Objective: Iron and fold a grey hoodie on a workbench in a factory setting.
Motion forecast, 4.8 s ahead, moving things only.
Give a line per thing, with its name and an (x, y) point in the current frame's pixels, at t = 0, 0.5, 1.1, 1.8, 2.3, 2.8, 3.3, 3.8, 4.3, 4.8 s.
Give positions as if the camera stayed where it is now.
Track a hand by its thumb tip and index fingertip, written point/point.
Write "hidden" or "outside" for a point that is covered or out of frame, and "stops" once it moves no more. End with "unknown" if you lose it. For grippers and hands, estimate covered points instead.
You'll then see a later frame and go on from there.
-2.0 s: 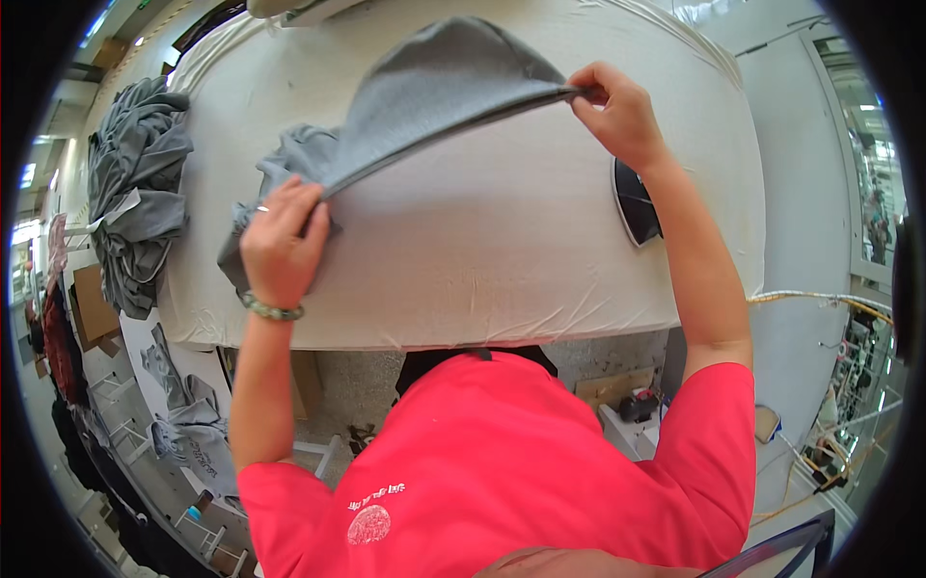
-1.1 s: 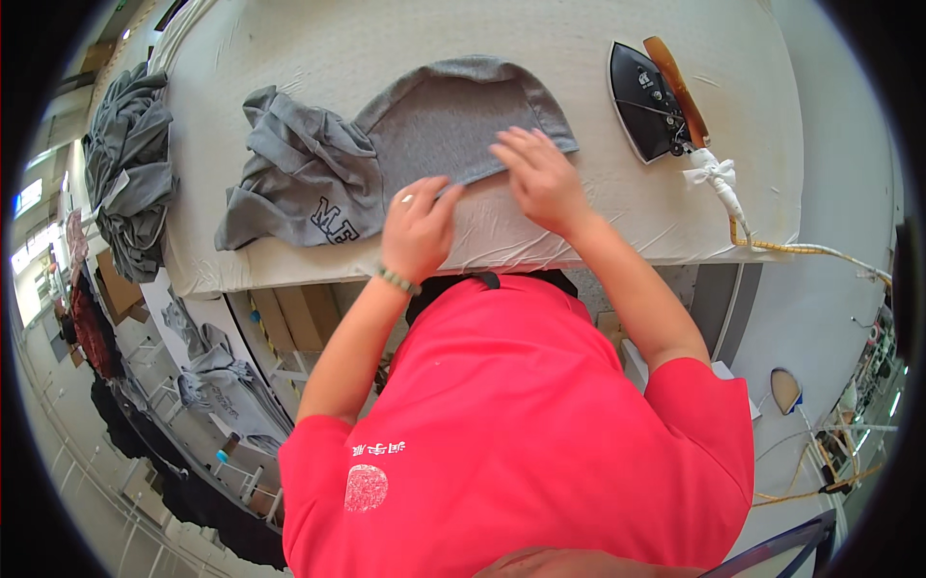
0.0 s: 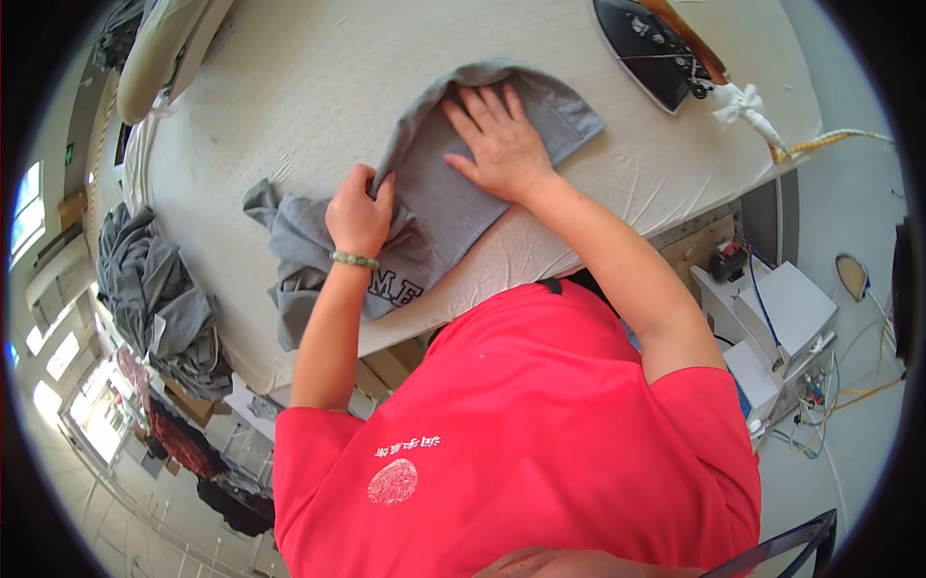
grey hoodie: (412, 202) (416, 191) (391, 179) (413, 189) (400, 192) (401, 200) (398, 206) (400, 218) (427, 203) (419, 214)
black steam iron with wooden handle: (654, 46) (654, 46) (654, 46) (654, 46) (646, 50) (670, 148) (497, 220) (593, 157) (559, 132) (535, 120)
left hand: (393, 179)/(375, 177) (421, 122)/(403, 106) (541, 158)/(548, 115) (559, 164)/(559, 115) (573, 181)/(555, 133) (487, 244)/(458, 219) (471, 291)/(454, 276) (467, 107)/(443, 68) (485, 77)/(469, 59) (435, 108)/(416, 98)
right hand: (456, 153)/(454, 102) (528, 100)/(556, 95) (559, 116)/(571, 105) (583, 99)/(589, 67) (657, 19)/(656, 18) (680, 144)/(677, 123) (520, 236)/(520, 216) (584, 169)/(622, 133) (560, 129)/(601, 124) (537, 107)/(576, 101)

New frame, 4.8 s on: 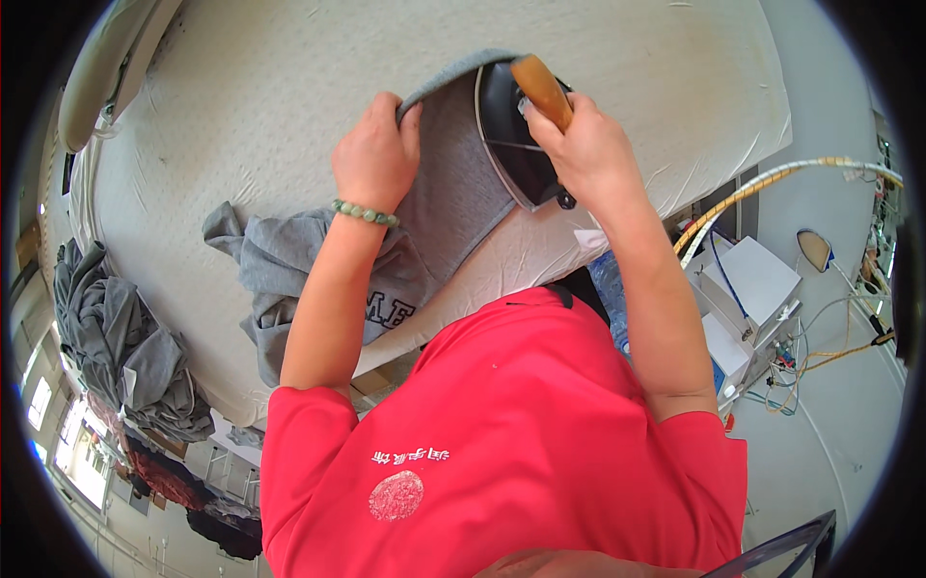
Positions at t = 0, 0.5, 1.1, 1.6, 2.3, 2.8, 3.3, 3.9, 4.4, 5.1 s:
grey hoodie: (402, 231) (408, 240) (389, 219) (377, 251) (392, 224) (368, 232) (355, 290) (295, 287) (382, 232) (227, 418)
black steam iron with wooden handle: (527, 127) (559, 167) (555, 151) (432, 186) (654, 158) (660, 66) (666, 75) (679, 86) stops
left hand: (418, 115)/(396, 105) (516, 66)/(500, 49) (391, 164)/(364, 157) (349, 190)/(340, 193) (375, 198)/(354, 190) (524, 167)/(508, 132) (423, 100)/(451, 89) outside (346, 289)/(362, 270) unknown
right hand: (536, 117)/(569, 108) (558, 169)/(590, 163) (563, 146)/(591, 141) (437, 228)/(452, 180) (669, 156)/(680, 139) (672, 51)/(671, 36) (662, 55)/(673, 18) (586, 128)/(577, 72) (451, 74)/(420, 53) (760, 103)/(748, 75)

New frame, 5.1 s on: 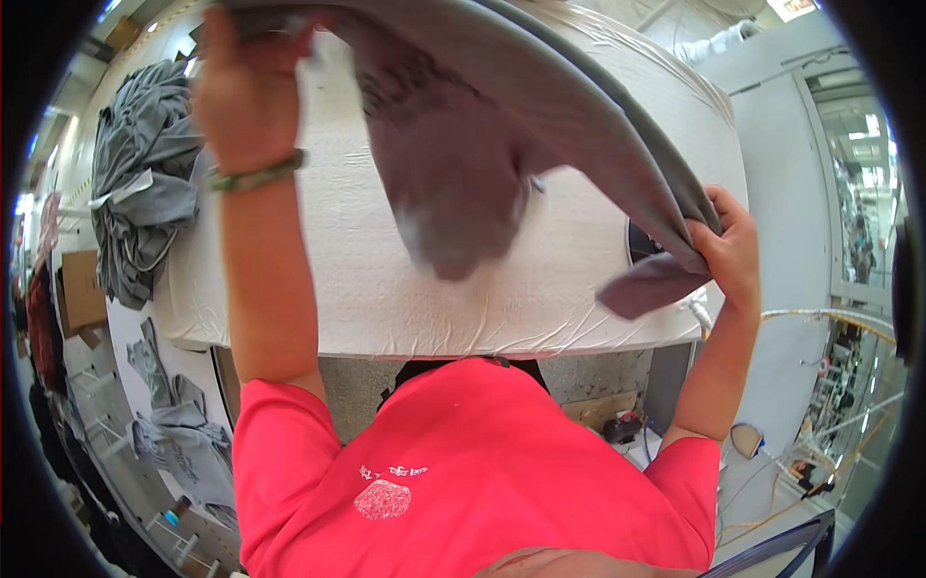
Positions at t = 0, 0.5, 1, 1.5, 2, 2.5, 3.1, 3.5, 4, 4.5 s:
grey hoodie: (470, 123) (363, 216) (377, 218) (379, 209) (377, 201) (391, 207) (389, 236) (397, 233) (405, 233) (409, 229)
left hand: (194, 23)/outside (333, 304)/(341, 304) (364, 276)/(365, 291) (344, 267)/(343, 273) (357, 266)/(357, 264) (272, 212)/(274, 214) (370, 279)/(362, 279) (367, 286)/(359, 291) (513, 284)/(515, 257) (464, 264)/(461, 236)
right hand: (688, 206)/(685, 194) (630, 267)/(635, 254) (607, 295)/(610, 294) (591, 316)/(595, 308) (578, 329)/(586, 311) (614, 269)/(616, 235) (590, 295)/(587, 267) (621, 302)/(606, 273) (616, 322)/(604, 279) (612, 317)/(598, 279)

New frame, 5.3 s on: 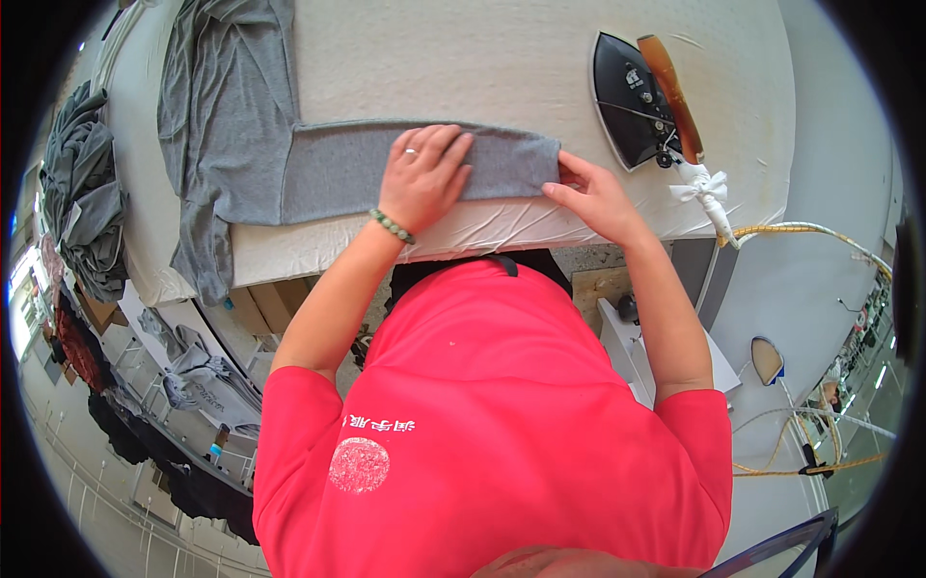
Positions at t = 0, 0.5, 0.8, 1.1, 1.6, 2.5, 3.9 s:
grey hoodie: (260, 144) (266, 155) (262, 169) (265, 183) (268, 171) (252, 202) (263, 122)
black steam iron with wooden handle: (641, 101) (641, 101) (641, 101) (632, 90) (528, 170) (442, 124) (661, 103)
left hand: (463, 166)/(468, 135) (526, 191)/(537, 151) (552, 200)/(554, 152) (549, 205)/(551, 160) (373, 192)/(361, 168) (339, 149)/(317, 133) (172, 165)/(188, 152)
right hand: (545, 188)/(547, 142) (581, 176)/(586, 127) (655, 112)/(677, 80) (644, 104)/(657, 101) (552, 203)/(538, 149) (441, 123)/(448, 95) (675, 95)/(688, 91)

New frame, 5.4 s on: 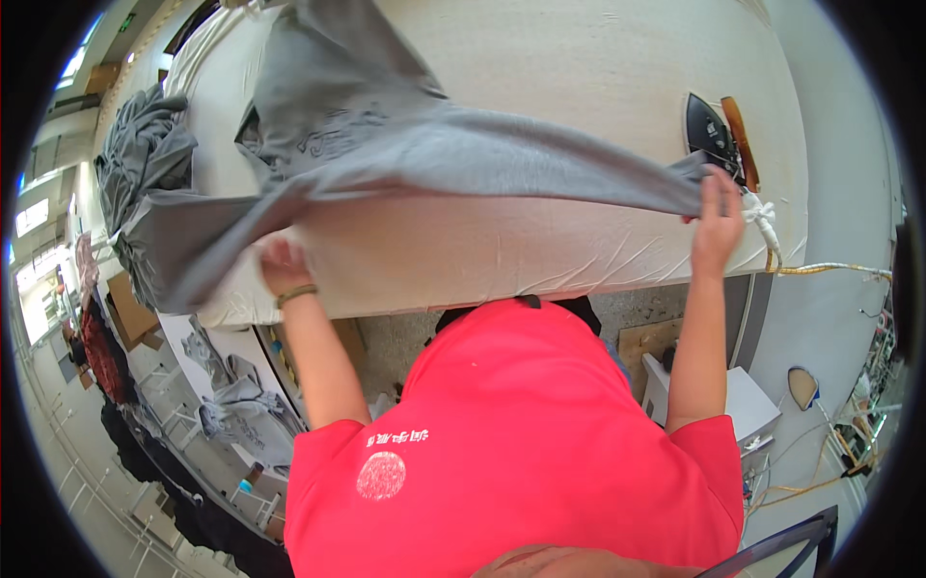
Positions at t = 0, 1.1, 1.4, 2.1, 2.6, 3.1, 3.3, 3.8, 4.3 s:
grey hoodie: (391, 137) (369, 149) (374, 147) (379, 173) (370, 171) (371, 177) (365, 172) (360, 164) (372, 171)
left hand: (252, 256)/(261, 241) (426, 179)/(423, 172) (328, 207)/(325, 197) (386, 237)/(382, 245) (338, 227)/(337, 229) (443, 226)/(437, 195) (496, 207)/(495, 170) (452, 198)/(447, 168) (549, 213)/(554, 184)
right hand: (713, 184)/(708, 177) (664, 186)/(662, 183) (676, 179)/(669, 170) (624, 231)/(616, 222) (653, 208)/(639, 183) (628, 232)/(622, 216) (633, 229)/(641, 202) (467, 221)/(468, 183) (633, 222)/(642, 209)

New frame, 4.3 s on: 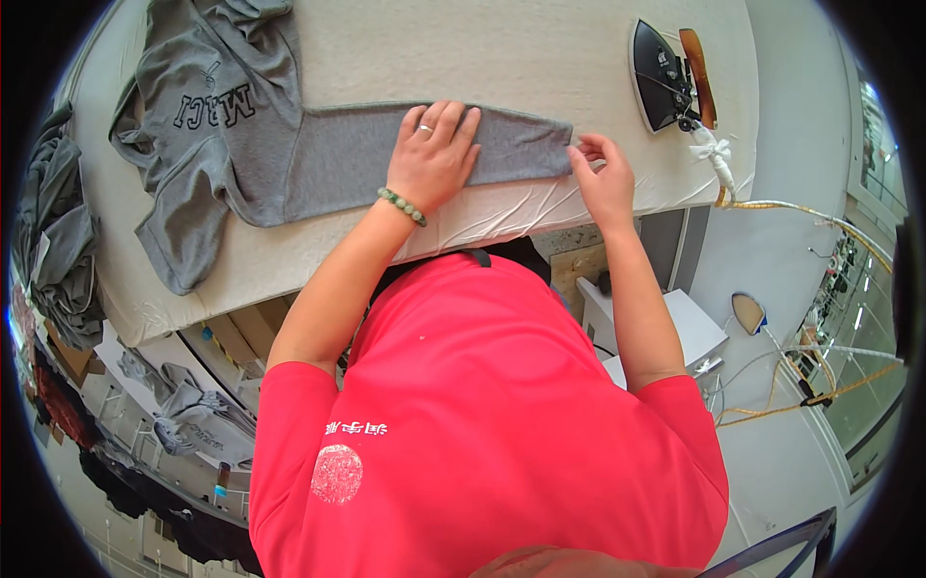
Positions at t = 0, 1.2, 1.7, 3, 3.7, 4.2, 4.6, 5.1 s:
grey hoodie: (253, 130) (286, 156) (283, 155) (283, 155) (250, 127) (421, 333) (465, 115) (467, 115)
black steam iron with wooden handle: (670, 78) (659, 80) (549, 155) (423, 175) (663, 99) (663, 99) (663, 99) (680, 71)
left hand: (468, 146)/(473, 112) (558, 163)/(546, 119) (432, 191)/(402, 171) (253, 223)/(254, 216) (126, 258)/(136, 234) unknown
right hand: (569, 150)/(579, 136) (666, 69)/(672, 64) (577, 170)/(556, 126) (451, 177)/(448, 142) (558, 154)/(539, 124) (683, 197)/(674, 195) (696, 162)/(710, 143) (670, 56)/(697, 37)

